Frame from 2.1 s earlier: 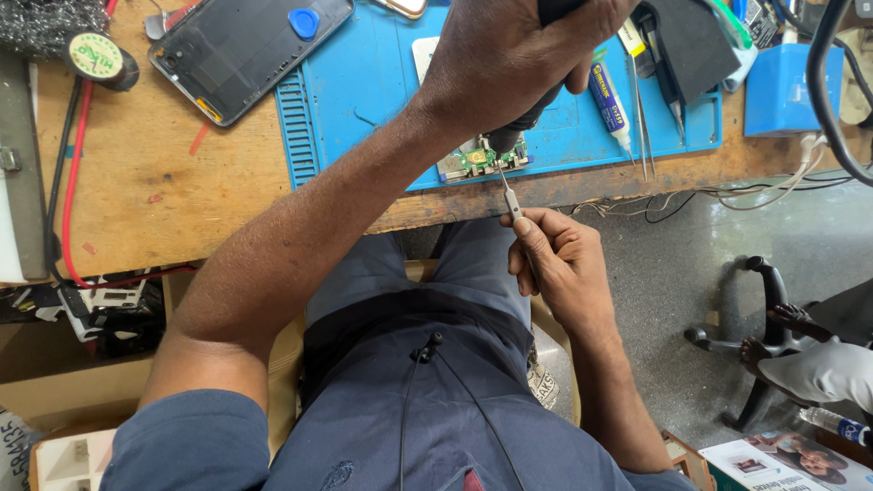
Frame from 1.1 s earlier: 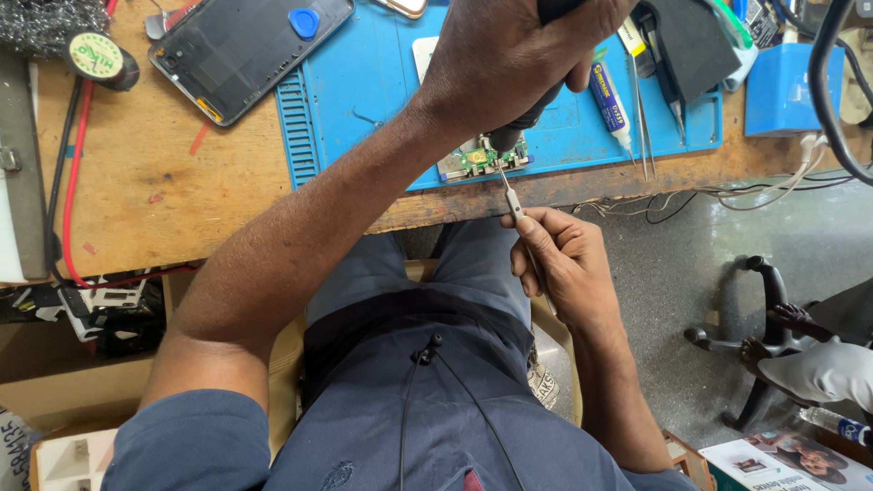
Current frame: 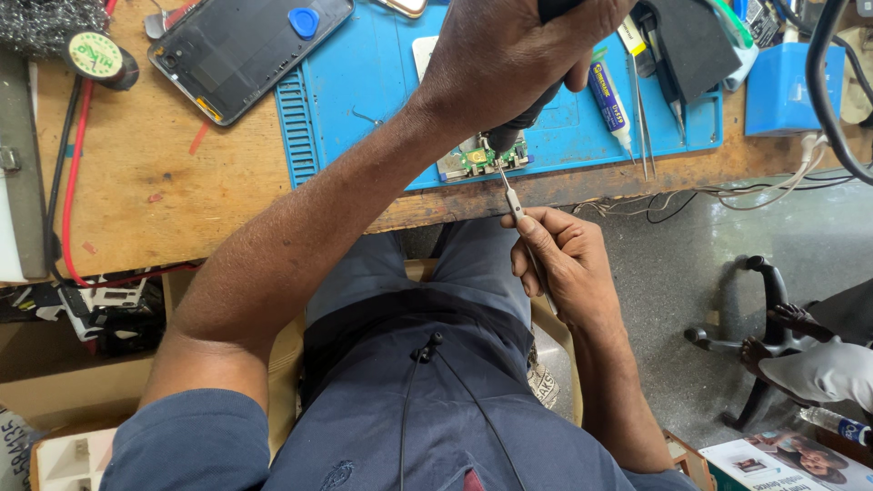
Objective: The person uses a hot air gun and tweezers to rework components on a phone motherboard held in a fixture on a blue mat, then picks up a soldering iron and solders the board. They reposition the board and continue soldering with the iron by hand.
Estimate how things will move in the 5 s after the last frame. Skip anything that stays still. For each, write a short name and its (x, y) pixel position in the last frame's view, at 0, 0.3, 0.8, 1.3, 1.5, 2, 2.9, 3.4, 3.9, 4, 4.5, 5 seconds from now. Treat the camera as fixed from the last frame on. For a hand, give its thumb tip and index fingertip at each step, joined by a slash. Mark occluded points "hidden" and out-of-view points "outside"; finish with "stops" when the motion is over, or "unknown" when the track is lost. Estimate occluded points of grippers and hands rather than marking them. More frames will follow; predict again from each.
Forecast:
silver tweezers with holes: (525, 235) (525, 235) (528, 238) (525, 234) (525, 233) (522, 229) (523, 231) (523, 230) (524, 232) (524, 232) (561, 249) (673, 187)
left hand: (615, 8)/(625, 13) (614, 7)/(622, 16) (616, 9)/(623, 16) (616, 6)/(622, 15) (618, 4)/(622, 14) (616, 4)/(621, 15) (623, 8)/(627, 23) (624, 5)/(622, 18) (622, 10)/(625, 17) (622, 11)/(624, 19) outside/(619, 20) outside/(622, 3)
right hand: (523, 219)/(503, 224) (522, 219)/(503, 223) (524, 219)/(504, 223) (522, 219)/(503, 223) (522, 219)/(503, 223) (518, 220)/(501, 221) (519, 220)/(504, 221) (521, 220)/(504, 222) (521, 221)/(505, 223) (522, 221)/(505, 223) (567, 239)/(564, 206) (685, 186)/(634, 172)

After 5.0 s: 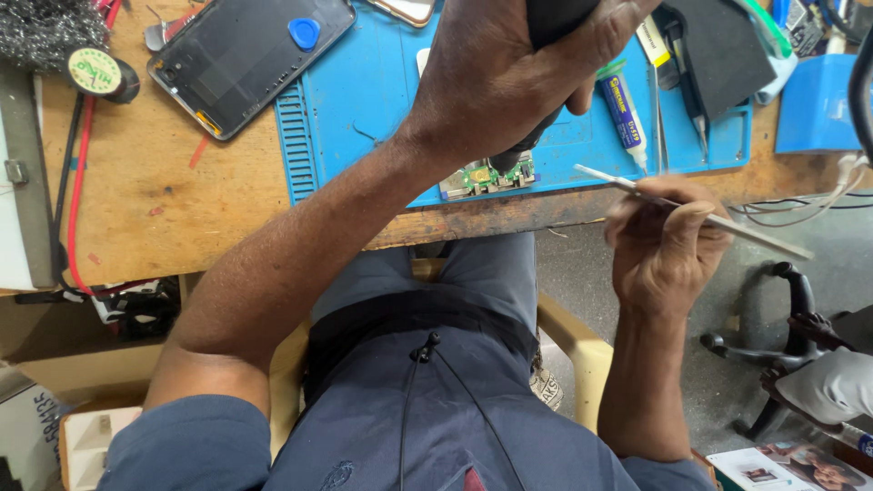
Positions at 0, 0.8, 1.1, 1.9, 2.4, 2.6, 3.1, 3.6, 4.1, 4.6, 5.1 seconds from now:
black hot air gun: (546, 116) (533, 30) (531, 27) (529, 27) (530, 99) stops
silver tweezers with holes: (686, 210) (622, 80) (598, 75) (578, 73) (583, 85) (590, 96) (596, 98) (595, 92) (603, 101) (607, 98) (612, 100)
left hand: (645, 4)/(636, 26) (602, 10)/(592, 27) (601, 3)/(593, 18) (597, 9)/(603, 11) outside/(589, 25) outside/(606, 5) (607, 3)/(607, 6) outside/(607, 12) (602, 6)/(610, 10) (601, 3)/(611, 12) outside/(605, 17)
right hand: (700, 210)/(647, 190) (572, 107)/(565, 106) (541, 108)/(547, 116) (534, 107)/(537, 112) (548, 93)/(542, 108) (551, 105)/(545, 109) (555, 110)/(554, 105) (548, 114)/(553, 107) (558, 113)/(558, 111) (549, 119)/(558, 110) (553, 119)/(564, 108)

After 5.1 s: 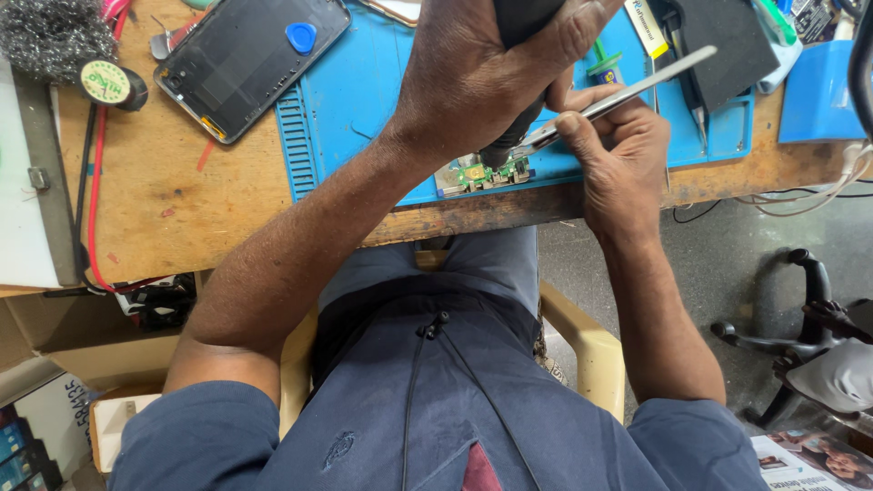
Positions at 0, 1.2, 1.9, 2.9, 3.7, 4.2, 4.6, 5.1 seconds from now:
silver tweezers with holes: (614, 100) (600, 100) (604, 96) (626, 104) (576, 244) (570, 242) stops
left hand: (609, 7)/(600, 27) (600, 18)/(607, 22) (596, 21)/(597, 35) (616, 5)/(602, 36) (598, 23)/(596, 51) (609, 17)/(604, 47) (612, 21)/(613, 41) (616, 21)/(620, 40)
right hand: (555, 119)/(567, 107) (551, 119)/(560, 106) (554, 119)/(563, 104) (581, 110)/(591, 100) (585, 242)/(566, 218) (575, 235)/(557, 211) (578, 228)/(560, 210) (577, 229)/(560, 209)

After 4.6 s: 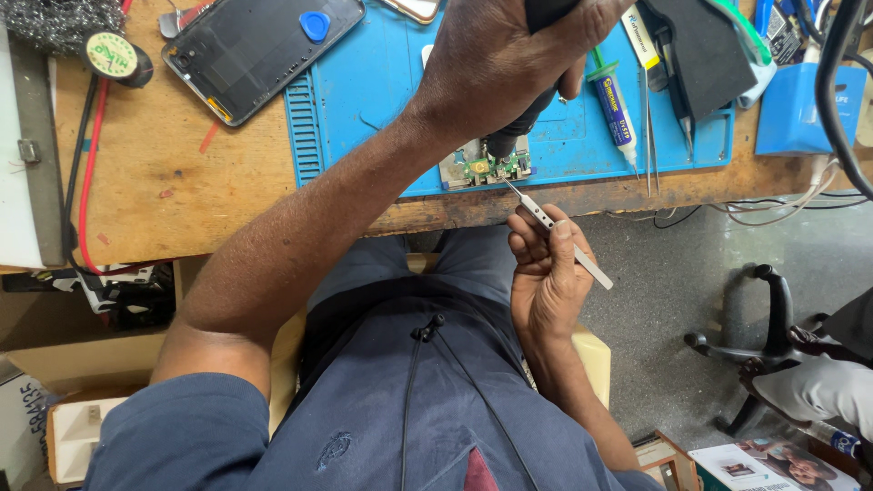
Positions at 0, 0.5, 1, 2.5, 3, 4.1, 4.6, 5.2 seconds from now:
silver tweezers with holes: (559, 236) (561, 234) (573, 243) (617, 173) (619, 178) (621, 123) (615, 110) (611, 111)
right hand: (566, 227)/(549, 210) (566, 226)/(549, 209) (587, 244)/(571, 217) (559, 178)/(562, 161) (561, 180)/(566, 162) (577, 142)/(595, 108) (573, 134)/(591, 97) (575, 133)/(589, 96)

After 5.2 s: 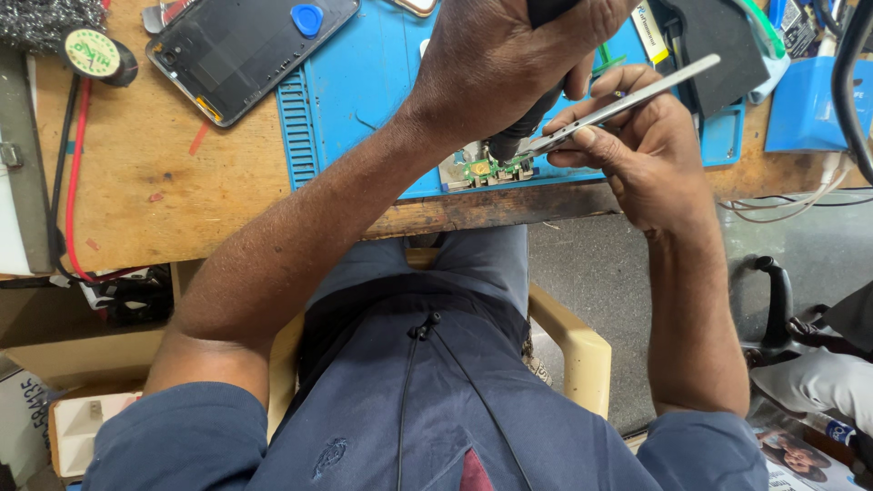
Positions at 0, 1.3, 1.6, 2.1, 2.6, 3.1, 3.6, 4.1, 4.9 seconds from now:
silver tweezers with holes: (617, 106) (609, 113) (613, 107) (632, 81) (628, 268) (537, 273) (528, 267) (523, 267) (611, 275)
left hand: outside/(615, 41) (609, 4)/(606, 43) (604, 4)/(605, 41) outside/(609, 36) (631, 4)/(632, 24) (614, 11)/(613, 44) (613, 9)/(620, 33) (612, 13)/(628, 24) (601, 11)/(611, 35)
right hand: (579, 129)/(594, 90) (584, 126)/(607, 89) (574, 130)/(600, 85) (589, 114)/(621, 60) (577, 242)/(617, 237) (514, 260)/(521, 260) (506, 259)/(504, 255) (500, 264)/(498, 260) (629, 288)/(615, 248)

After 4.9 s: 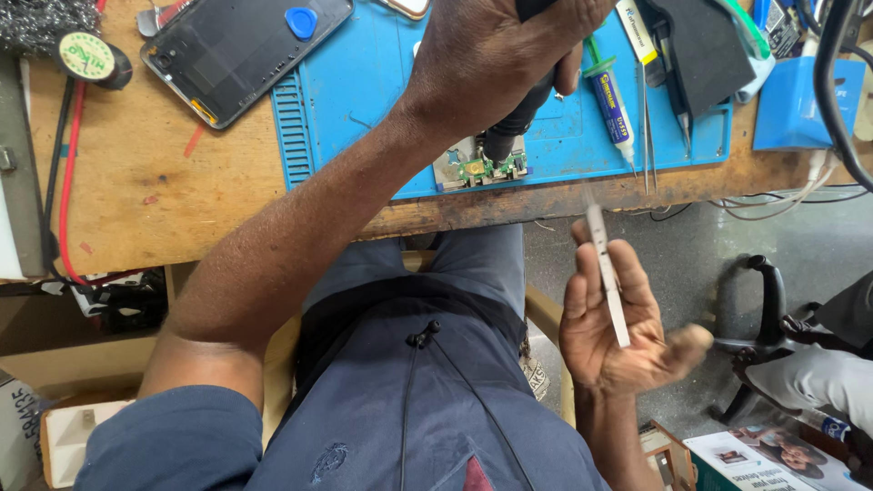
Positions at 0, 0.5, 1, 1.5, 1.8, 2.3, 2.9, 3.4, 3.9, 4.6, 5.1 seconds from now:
silver tweezers with holes: (607, 271) (558, 242) (521, 262) (523, 255) (524, 254) (521, 250) (519, 254) (524, 256) (526, 253) (596, 212) (562, 212)
small metal charging port: (499, 173) (499, 173) (499, 173) (499, 173) (499, 173) (499, 173) (499, 173) (499, 173) (499, 173) (562, 170) (563, 166)
left hand: (592, 7)/(602, 33) outside/(602, 30) outside/(615, 23) outside/(618, 19) outside/(622, 25) outside/(625, 24) outside/(628, 19) outside/(621, 25) outside/(620, 25) outside/(590, 20) outside/(631, 1)
right hand: (625, 284)/(611, 245) (556, 264)/(542, 231) (523, 239)/(493, 236) (524, 221)/(491, 226) (522, 217)/(494, 226) (517, 221)/(491, 231) (519, 223)/(492, 235) (522, 225)/(496, 238) (524, 220)/(499, 235) (595, 219)/(604, 198) (557, 215)/(559, 190)

